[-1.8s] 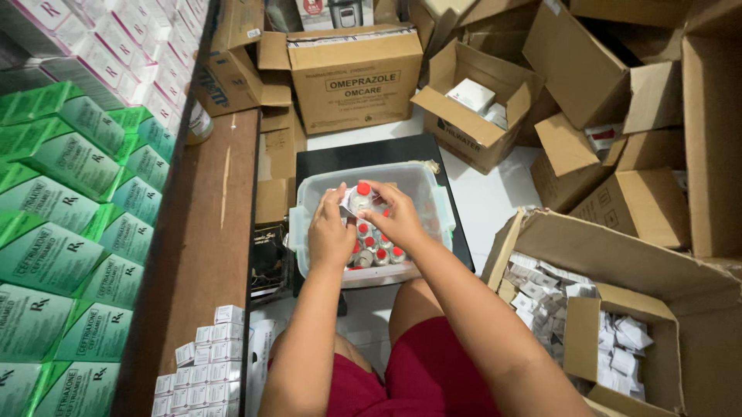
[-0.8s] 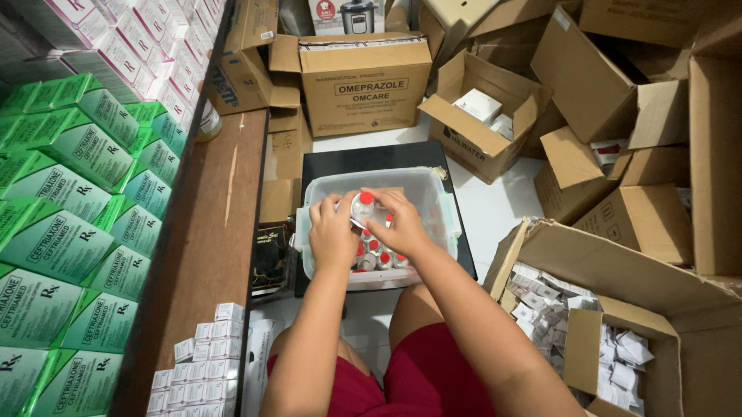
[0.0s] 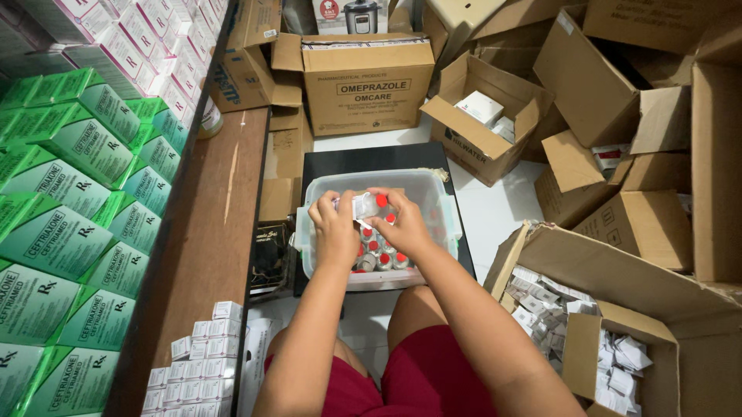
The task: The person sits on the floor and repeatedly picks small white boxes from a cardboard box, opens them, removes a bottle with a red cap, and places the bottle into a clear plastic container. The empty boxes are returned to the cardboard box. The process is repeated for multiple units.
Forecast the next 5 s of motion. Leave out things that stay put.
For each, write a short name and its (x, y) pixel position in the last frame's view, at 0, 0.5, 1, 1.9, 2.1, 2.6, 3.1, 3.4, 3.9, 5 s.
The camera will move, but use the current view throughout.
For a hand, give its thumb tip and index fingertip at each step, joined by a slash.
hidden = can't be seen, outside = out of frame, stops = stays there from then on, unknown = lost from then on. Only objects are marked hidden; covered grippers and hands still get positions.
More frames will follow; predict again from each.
small white medicine box: (361, 207) (360, 211) (363, 213) (362, 216) (363, 217) (350, 202) (255, 241) (203, 299) hidden hidden
left hand: (349, 224)/(352, 194) (363, 225)/(355, 195) (367, 223)/(357, 198) (372, 225)/(362, 207) (372, 227)/(363, 208) (365, 208)/(340, 180) (276, 250)/(241, 247) (219, 300)/(193, 296) (230, 283)/(211, 278) (384, 225)/(379, 217)
right hand: (368, 222)/(369, 192) (362, 227)/(362, 190) (362, 221)/(367, 202) (372, 217)/(369, 201) (371, 215)/(366, 199) (366, 230)/(368, 192) (378, 241)/(382, 233) (371, 241)/(377, 233) (368, 239)/(373, 232) (628, 304)/(631, 313)

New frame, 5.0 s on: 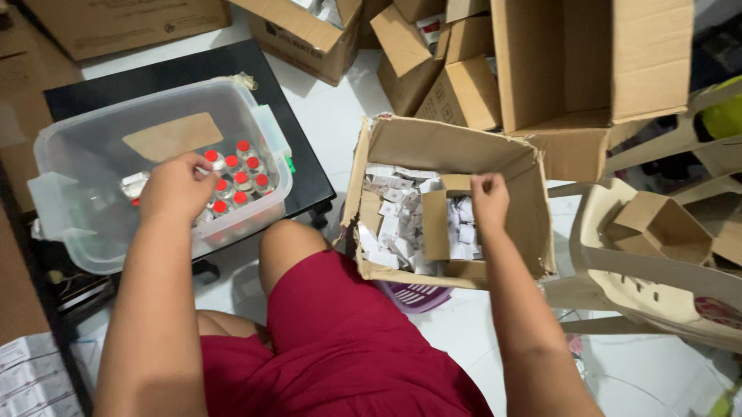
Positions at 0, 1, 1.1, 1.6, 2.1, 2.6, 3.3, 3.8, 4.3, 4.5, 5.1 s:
folded white paper leaflet: hidden (460, 142) (375, 116) (212, 165) (212, 148) (212, 130) (211, 146) (210, 151) (211, 151) (215, 151) (214, 156)
glass vial with red cap: hidden hidden hidden hidden hidden (223, 167) (188, 142) (196, 138) (188, 135) (191, 134) (219, 151)
left hand: (218, 177)/(207, 169) (217, 174)/(216, 159) (219, 181)/(218, 166) (241, 230)/(233, 207) (232, 226)/(239, 207) (230, 177)/(230, 167) (190, 143)/(185, 132) (194, 143)/(191, 133) (205, 132)/(193, 126) (213, 129)/(190, 125) (235, 151)/(218, 145)
right hand: (468, 179)/(472, 185) (447, 135)/(449, 139) (379, 121)/(378, 122) (235, 169)/(220, 166) (233, 172)/(216, 169) (231, 152)/(211, 131) (216, 146)/(218, 130) (215, 137)/(211, 119) (412, 119)/(406, 125) (389, 187)/(388, 196) (385, 211)/(380, 196)

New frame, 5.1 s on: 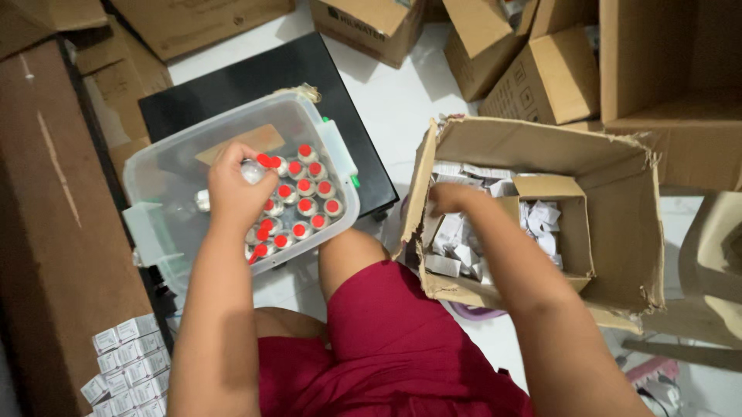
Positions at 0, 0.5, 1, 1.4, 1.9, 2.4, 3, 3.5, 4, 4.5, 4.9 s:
glass vial with red cap: (256, 168) (212, 171) (216, 196) (219, 223) (218, 219) (213, 213) (206, 205) (196, 201) (187, 196) (179, 192) (167, 189)
small white medicine box: hidden (276, 131) (227, 182) (238, 177) (230, 188) (201, 186) (202, 174) (202, 175) (211, 180) (230, 191) (223, 188)
left hand: (273, 168)/(256, 161) (236, 167)/(220, 164) (247, 213)/(191, 165) (254, 215)/(204, 174) (243, 208)/(194, 169) (223, 202)/(177, 164) (232, 205)/(182, 171) (235, 205)/(188, 175) (245, 211)/(200, 187) (195, 175)/(189, 165) (173, 172)/(180, 170)
right hand: (432, 217)/(428, 198) (311, 115)/(303, 109) (254, 147)/(237, 157) (248, 156)/(248, 146) (238, 186)/(219, 161) (234, 203)/(199, 150) (218, 198)/(208, 172) (226, 194)/(198, 163) (224, 206)/(217, 141) (246, 171)/(214, 156) (247, 171)/(215, 167)

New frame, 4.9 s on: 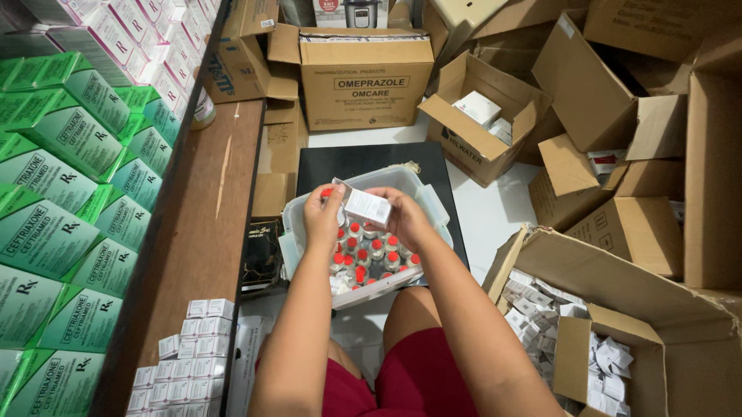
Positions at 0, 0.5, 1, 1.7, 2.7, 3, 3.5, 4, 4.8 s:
folded white paper leaflet: hidden (335, 203) (350, 209) (338, 212) (364, 227) (364, 222) (360, 207) (356, 206) hidden
glass vial with red cap: (329, 198) (328, 198) (340, 201) (326, 204) (354, 213) (351, 209) (344, 205) (346, 207) (359, 203)
small white medicine box: (368, 207) (367, 216) (373, 223) (378, 204) (381, 207) (380, 201) (372, 202) (368, 213) (373, 199)
left hand: (339, 188)/(341, 189) (309, 189)/(321, 189) (337, 199)/(338, 190) (322, 202)/(322, 190) (356, 217)/(361, 208) (355, 210)/(361, 201) (357, 209)/(344, 192) (360, 210)/(346, 194) (373, 216)/(361, 189)
right hand: (390, 199)/(367, 192) (376, 231)/(360, 204) (383, 230)/(357, 206) (374, 209)/(373, 194) (393, 196)/(376, 184) (387, 194)/(379, 186) (377, 197)/(376, 191) (368, 204)/(360, 203) (379, 194)/(373, 192)

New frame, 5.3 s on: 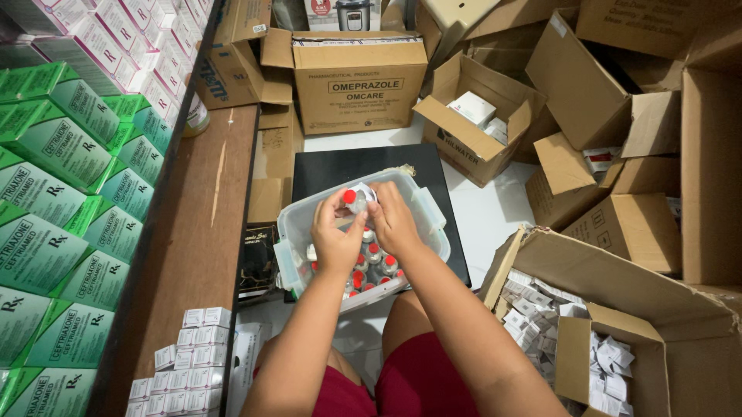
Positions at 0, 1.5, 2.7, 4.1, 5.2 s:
small white medicine box: (368, 198) (364, 206) (375, 196) (360, 179) hidden
left hand: (363, 213)/(345, 189) (366, 220)/(351, 194) (371, 224)/(350, 185) (357, 197)/(356, 172) (200, 311)/(183, 304)
right hand: (369, 201)/(368, 190) (362, 223)/(363, 191) (371, 209)/(381, 180) (384, 226)/(388, 216) (387, 229)/(397, 226)

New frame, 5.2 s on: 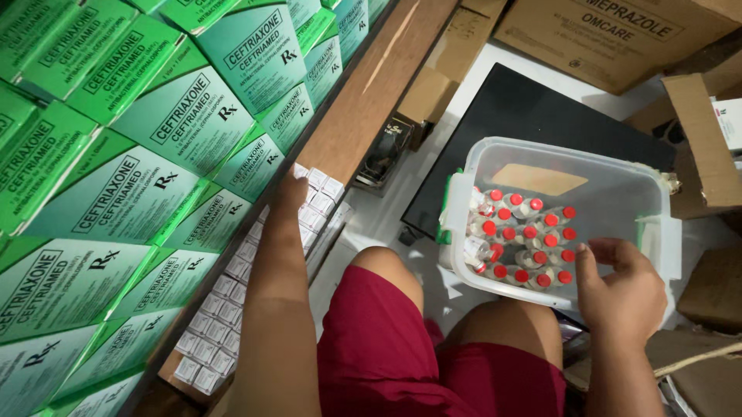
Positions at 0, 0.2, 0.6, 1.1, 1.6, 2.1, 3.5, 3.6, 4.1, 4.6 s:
left hand: (300, 174)/(287, 157) (293, 169)/(283, 163) (295, 182)/(280, 165) (320, 181)/(312, 172) (571, 244)/(576, 235) (582, 232)/(592, 221) (560, 251)/(565, 239) (560, 249)/(565, 239) (587, 253)/(577, 243) (563, 266)/(560, 250)
right hand: (582, 249)/(594, 252) (583, 247)/(594, 249) (585, 243)/(595, 247) (576, 256)/(586, 253) (592, 251)/(599, 247) outside outside outside outside outside

